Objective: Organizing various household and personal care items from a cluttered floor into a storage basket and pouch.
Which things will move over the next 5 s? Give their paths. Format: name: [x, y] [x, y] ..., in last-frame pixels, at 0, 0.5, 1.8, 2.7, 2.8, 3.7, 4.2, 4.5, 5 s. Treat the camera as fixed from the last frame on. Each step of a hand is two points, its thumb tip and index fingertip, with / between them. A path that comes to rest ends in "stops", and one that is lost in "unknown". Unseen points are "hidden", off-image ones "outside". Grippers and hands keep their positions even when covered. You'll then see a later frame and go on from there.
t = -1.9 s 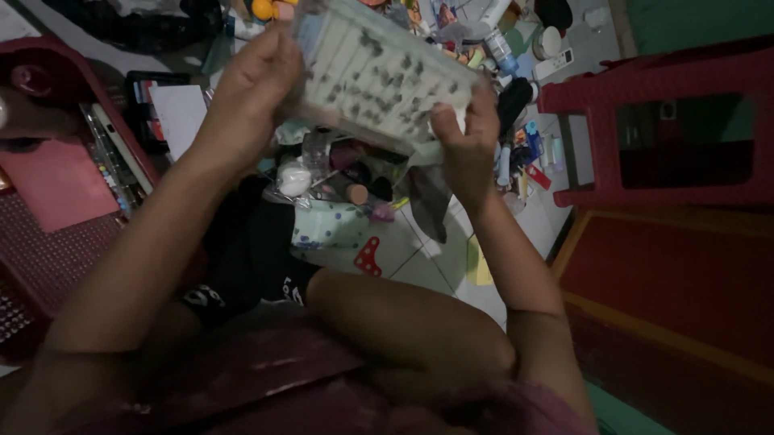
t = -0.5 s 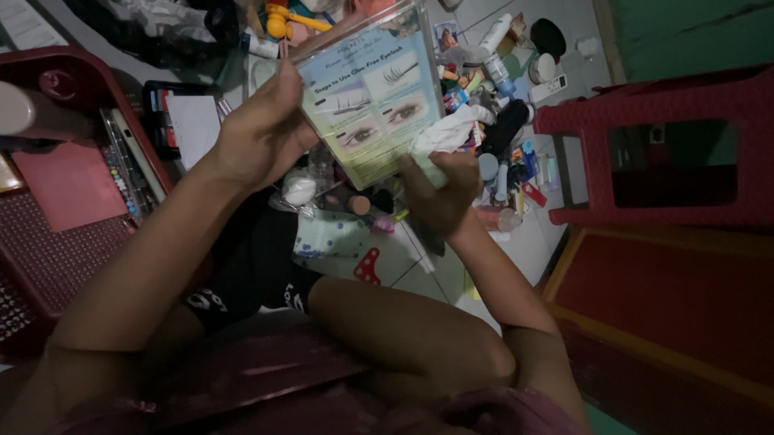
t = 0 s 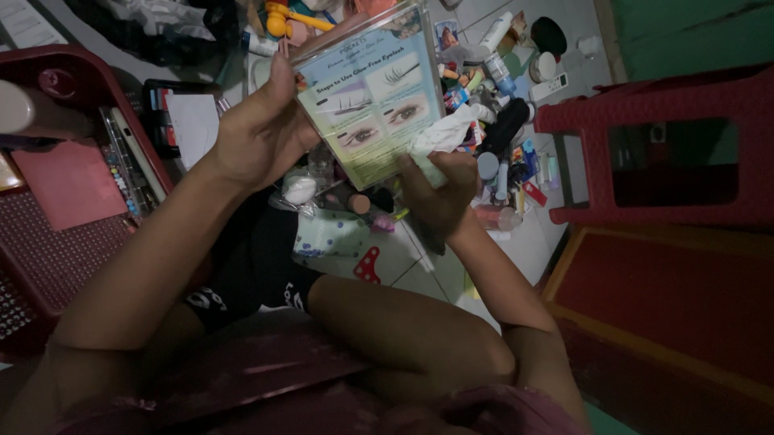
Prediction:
clear plastic false eyelash box: [373, 99] [411, 73] [382, 124] outside outside [96, 188] [90, 188] [75, 192] [106, 166]
crumpled white wipe: [445, 135] [419, 154] [421, 63] [367, 133] [344, 142] [256, 240] [258, 244] [259, 238] [270, 240]
left hand: [279, 59]/[355, 37] [318, 67]/[340, 29] [371, 141]/[361, 125] outside outside [63, 223]/[22, 201] [60, 230]/[35, 209] [78, 257]/[23, 211] [88, 263]/[18, 215]
right hand: [406, 161]/[406, 164] [424, 142]/[424, 120] [409, 128]/[412, 105] [372, 150]/[373, 122] [353, 159]/[346, 132] [265, 241]/[242, 227] [263, 242]/[242, 230] [273, 244]/[252, 232] [286, 241]/[264, 230]

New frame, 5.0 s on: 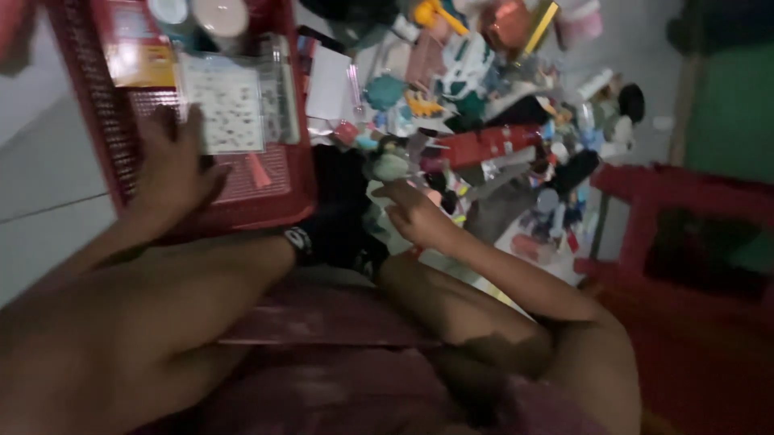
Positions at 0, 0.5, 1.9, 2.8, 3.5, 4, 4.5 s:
crumpled white wipe: [381, 205] [506, 213] [531, 253] hidden [524, 200] hidden hidden
gray mesh pouch with orange zipper: [496, 210] [496, 210] [556, 224] [513, 166] [556, 155] [516, 161] [550, 162]
left hand: [225, 169]/[192, 107] [392, 149]/[378, 137] [515, 71]/[507, 77] [429, 140]/[443, 116] [437, 89]/[453, 81] [422, 130]/[419, 110] [412, 143]/[424, 126]
right hand: [394, 211]/[379, 195] [531, 207]/[523, 206] [552, 229]/[556, 226] [500, 175]/[506, 159] [539, 194]/[545, 182] [511, 170]/[528, 154] [535, 192]/[542, 188]

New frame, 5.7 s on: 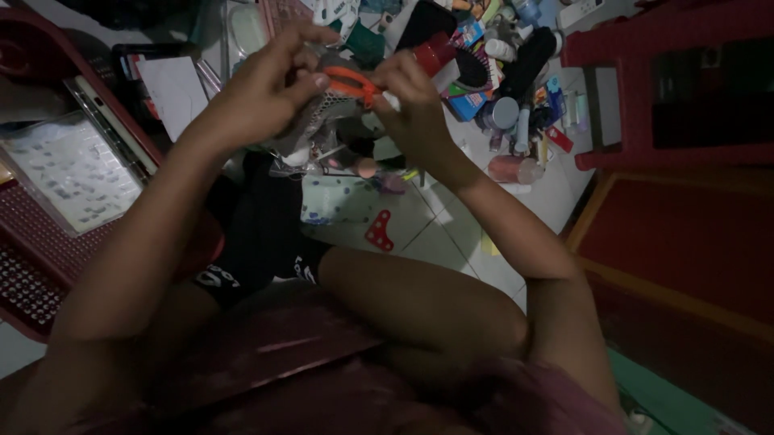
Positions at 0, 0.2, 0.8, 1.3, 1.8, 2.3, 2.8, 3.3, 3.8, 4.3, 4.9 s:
crumpled white wipe: [388, 106] [391, 110] [400, 123] [409, 136] [426, 174] [430, 171] [426, 135] [409, 143] [405, 144] [389, 176] [383, 172]
gray mesh pouch with orange zipper: [336, 97] [337, 101] [368, 96] [356, 106] [352, 134] [339, 114] [336, 137] [341, 126] [343, 127] [328, 157] [322, 155]
left hand: [323, 81]/[332, 46] [321, 76]/[335, 23] [380, 126]/[356, 94] [343, 95]/[334, 89] [323, 83]/[315, 68] [312, 75]/[289, 56] [330, 85]/[315, 55] [360, 114]/[352, 74] [344, 100]/[353, 69] [332, 112]/[346, 94] [333, 111]/[335, 99]
right hand: [371, 97]/[371, 83] [387, 101]/[392, 92] [383, 123]/[395, 112] [386, 119]/[394, 113] [415, 128]/[414, 124] [412, 130]/[404, 125] [403, 106]/[419, 70] [395, 94]/[396, 79] [401, 98]/[396, 100] [376, 120]/[368, 117] [373, 112]/[366, 111]

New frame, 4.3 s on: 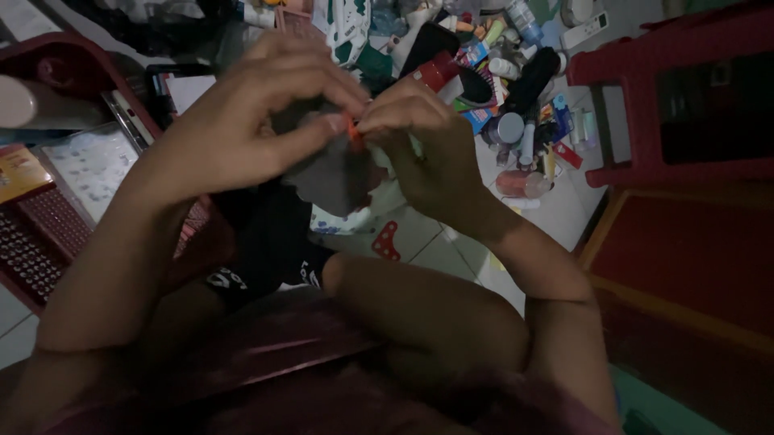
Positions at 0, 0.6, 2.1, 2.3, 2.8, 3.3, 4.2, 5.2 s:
crumpled white wipe: [389, 181] [384, 177] [375, 159] [379, 155] [384, 155] [381, 154] [375, 144] [365, 152]
gray mesh pouch with orange zipper: [333, 163] [327, 162] [316, 151] [310, 157] [330, 150] [316, 172] [329, 129] [314, 146]
left hand: [337, 122]/[350, 106] [337, 121]/[340, 111] [328, 77]/[327, 77] [327, 77]/[332, 73] [348, 104]/[326, 84] [344, 115]/[326, 105] [333, 74]/[324, 77] [313, 55]/[305, 63]
right hand: [377, 129]/[370, 127] [375, 122]/[368, 121] [355, 93]/[354, 87] [358, 90]/[357, 83] [365, 98]/[365, 88] [370, 92]/[373, 90] [373, 81]/[379, 78] [353, 88]/[354, 87]

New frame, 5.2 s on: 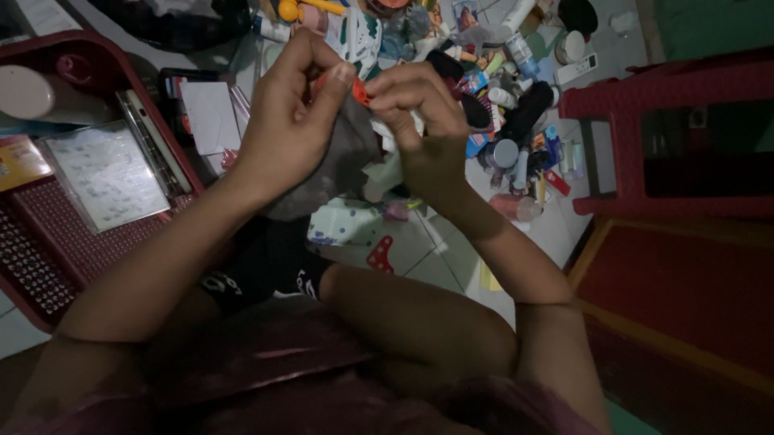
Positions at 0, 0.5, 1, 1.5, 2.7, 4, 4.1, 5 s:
crumpled white wipe: [386, 163] [398, 167] [390, 167] [396, 159] [410, 172] [509, 128] [506, 115] [427, 120]
gray mesh pouch with orange zipper: [339, 155] [346, 154] [342, 155] [350, 128] [349, 166] [303, 73] [323, 94] [351, 110]
left hand: [346, 72]/[336, 79] [369, 120]/[379, 107] [355, 96]/[370, 94] [364, 91]/[336, 73] [351, 149]/[343, 130] unknown
right hand: [380, 104]/[380, 103] [399, 118]/[405, 107] [382, 119]/[387, 118] [393, 108]/[391, 98] [394, 126]/[392, 122] [534, 71]/[538, 69] [535, 75]/[541, 70] [427, 159]/[425, 158]

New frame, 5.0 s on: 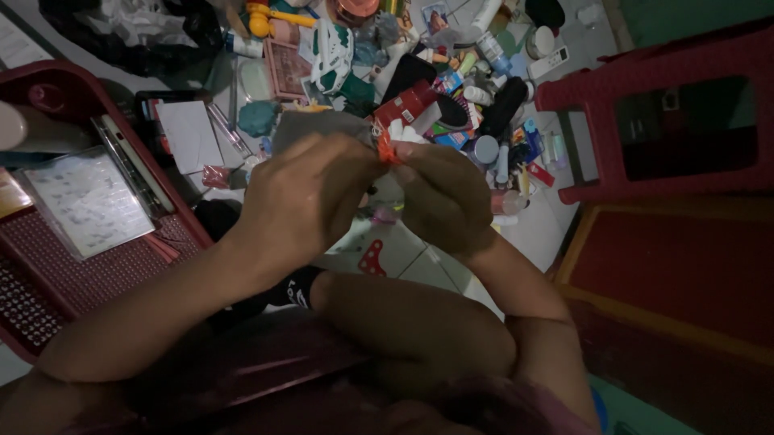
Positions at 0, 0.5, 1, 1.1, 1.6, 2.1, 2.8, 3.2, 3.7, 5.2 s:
crumpled white wipe: [402, 135] [398, 190] [387, 193] [382, 192] [369, 190] [362, 179] [409, 153] [423, 154] [397, 171] [381, 186]
gray mesh pouch with orange zipper: [327, 130] [320, 129] [336, 176] [325, 191] [307, 192] [293, 175] [322, 102] [338, 116] [300, 126] [321, 206]
left hand: [361, 184]/[371, 164] [362, 192]/[382, 167] [360, 153]/[362, 118] [350, 152]/[364, 117] [336, 138]/[337, 127] [292, 91]/[290, 88] [354, 156]/[336, 144] [355, 191]/[355, 178] [313, 208]/[338, 176] [344, 171]/[341, 134]
right hand: [405, 172]/[402, 173] [413, 160]/[418, 162] [399, 170]/[403, 173] [395, 170]/[396, 172] [359, 150]/[370, 140] [362, 165]/[356, 161] [374, 130]/[383, 130] [416, 101]/[428, 104] [410, 129]/[412, 131] [373, 163]/[368, 162]

